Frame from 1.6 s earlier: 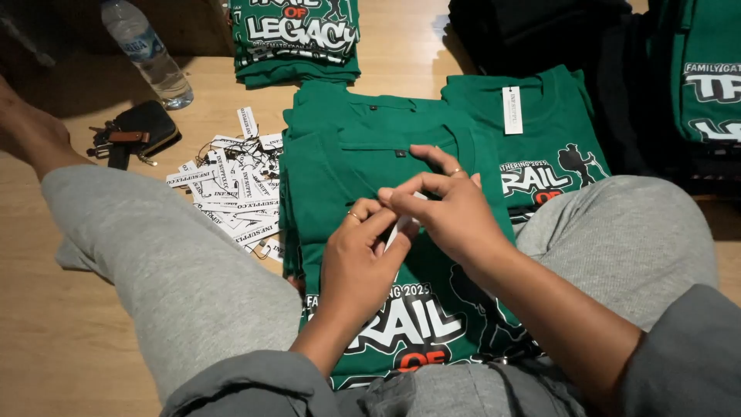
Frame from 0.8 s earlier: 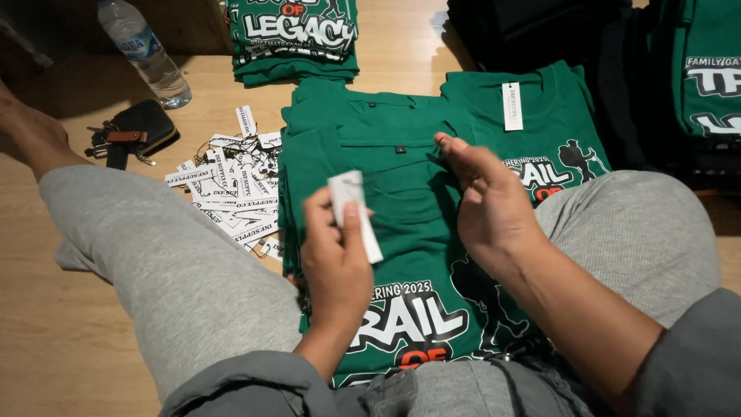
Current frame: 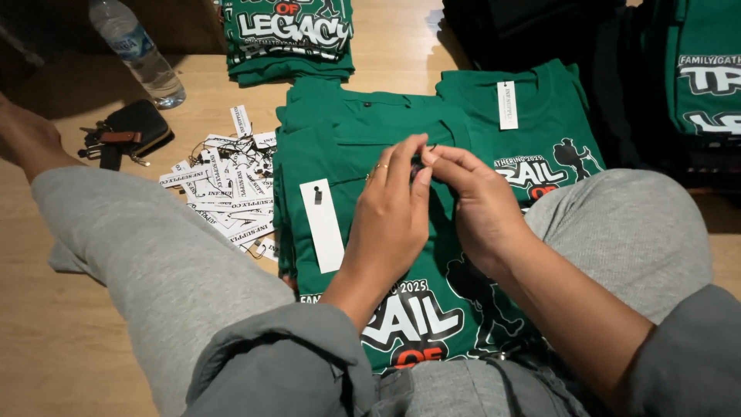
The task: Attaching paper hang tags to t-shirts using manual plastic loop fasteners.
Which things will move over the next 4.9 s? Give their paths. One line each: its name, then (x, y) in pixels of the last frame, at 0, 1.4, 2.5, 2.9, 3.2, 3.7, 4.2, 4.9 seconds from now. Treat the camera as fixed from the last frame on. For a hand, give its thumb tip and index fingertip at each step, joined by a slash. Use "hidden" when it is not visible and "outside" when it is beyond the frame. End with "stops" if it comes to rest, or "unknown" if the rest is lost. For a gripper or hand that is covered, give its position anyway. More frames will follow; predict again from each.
black loop fastener: (421, 154) hidden (392, 141) stops
left hand: (424, 173)/(422, 137) (384, 143)/(375, 148) (384, 143)/(377, 142) (384, 143)/(379, 143) (386, 145)/(381, 142) (386, 147)/(386, 139) stops
right hand: (425, 159)/(424, 151) (403, 177)/(408, 157) (398, 144)/(400, 137) (397, 153)/(400, 146) stops

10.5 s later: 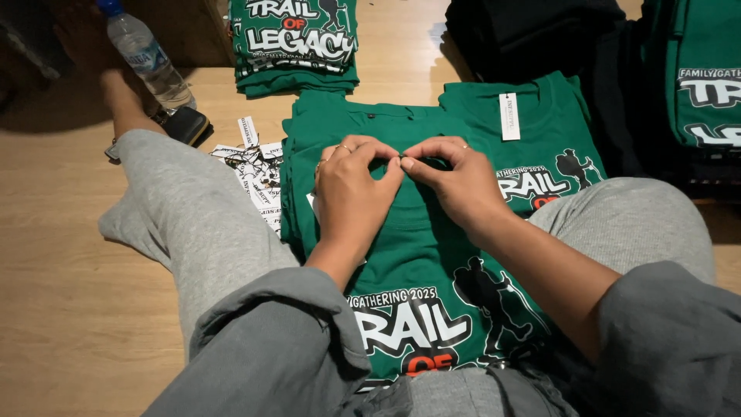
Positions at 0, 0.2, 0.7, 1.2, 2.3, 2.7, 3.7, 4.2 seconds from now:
black loop fastener: (401, 156) (401, 158) (402, 155) (399, 157) (399, 155) (403, 153) (410, 140) (409, 141)
left hand: (392, 163)/(394, 160) (394, 164)/(394, 159) (393, 163)/(393, 161) (388, 163)/(393, 160) (394, 160)/(391, 157) (397, 157)/(396, 157) (401, 148)/(404, 142) (401, 150)/(403, 139)
right hand: (402, 166)/(409, 156) (405, 165)/(410, 157) (407, 162)/(409, 156) (407, 161)/(409, 153) (409, 155)/(410, 162) (410, 156)/(412, 161) (416, 143)/(413, 138) (416, 143)/(415, 142)

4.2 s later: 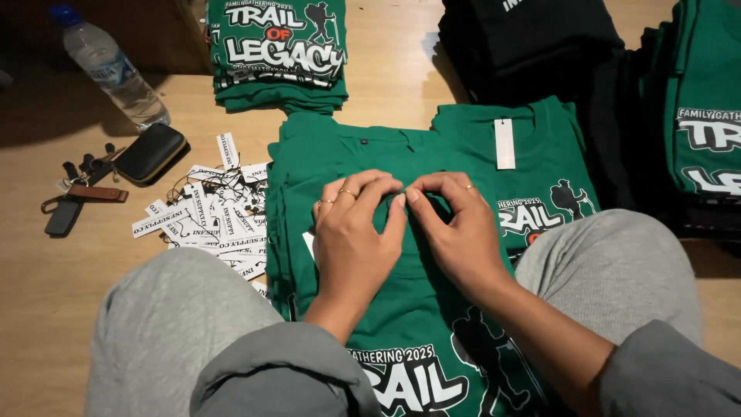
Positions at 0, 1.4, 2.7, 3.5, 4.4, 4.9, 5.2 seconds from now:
white paper hang tag: (309, 247) (309, 247) (383, 221) (408, 238) (400, 245) (398, 238) (399, 236)
black loop fastener: (404, 191) (426, 182) (408, 198) (413, 192) hidden hidden hidden
left hand: (395, 201)/(398, 191) (395, 206)/(394, 203) (401, 226)/(380, 210) (415, 224)/(404, 220) (406, 260)/(423, 206) (426, 263)/(422, 207) (428, 262)/(422, 207)
right hand: (411, 192)/(410, 190) (478, 165)/(469, 165) (430, 213)/(434, 205) (437, 204)/(439, 200) (436, 239)/(430, 219) (424, 245)/(434, 238) (411, 287)/(440, 252)

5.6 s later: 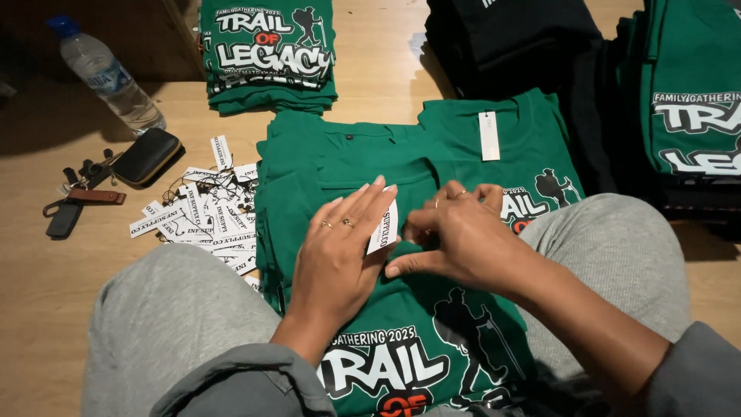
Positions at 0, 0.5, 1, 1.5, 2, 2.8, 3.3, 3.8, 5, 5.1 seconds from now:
green printed t-shirt: (399, 298) (399, 298) (399, 298) (399, 298) (396, 298) (385, 251) (387, 244) (396, 240) stops
left hand: (402, 240)/(396, 190) (402, 238)/(396, 189) (416, 259)/(396, 190) (379, 221)/(377, 176) (299, 185)/(274, 180) (306, 136)/(289, 122) (311, 131)/(293, 98) (400, 264)/(384, 160) (402, 242)/(389, 162) (387, 215)/(392, 162)
right hand: (389, 276)/(420, 247) (393, 273)/(418, 251) (396, 266)/(419, 247) (401, 261)/(416, 240) (448, 197)/(463, 192) (459, 157)/(485, 149) (463, 154)/(475, 134) (414, 187)/(400, 167) (400, 229)/(399, 187) (399, 232)/(397, 188)

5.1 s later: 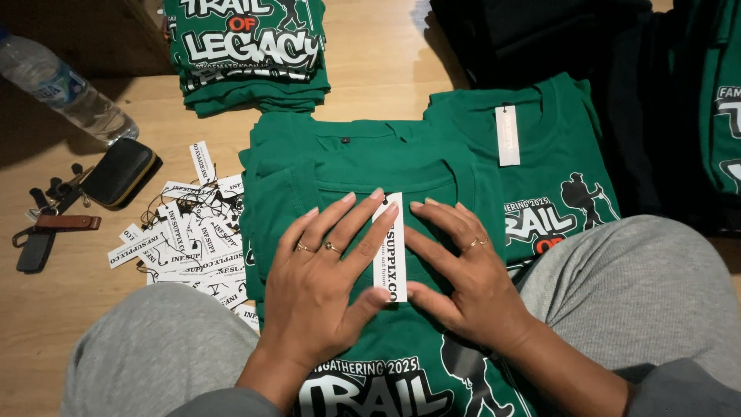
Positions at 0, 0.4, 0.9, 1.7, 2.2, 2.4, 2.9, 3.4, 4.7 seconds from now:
left hand: (391, 295)/(396, 211) (406, 280)/(396, 210) (402, 278)/(397, 210) (396, 284)/(396, 209) (397, 282)/(397, 210) (401, 275)/(397, 209) (395, 279)/(395, 209) (395, 278)/(393, 208) (288, 200)/(276, 153)
right hand: (405, 286)/(402, 232) (406, 290)/(401, 234) (406, 288)/(411, 245) (402, 281)/(417, 281) (410, 280)/(413, 269) (405, 283)/(414, 272) (398, 289)/(405, 276) (400, 279)/(411, 270) (468, 192)/(468, 157)

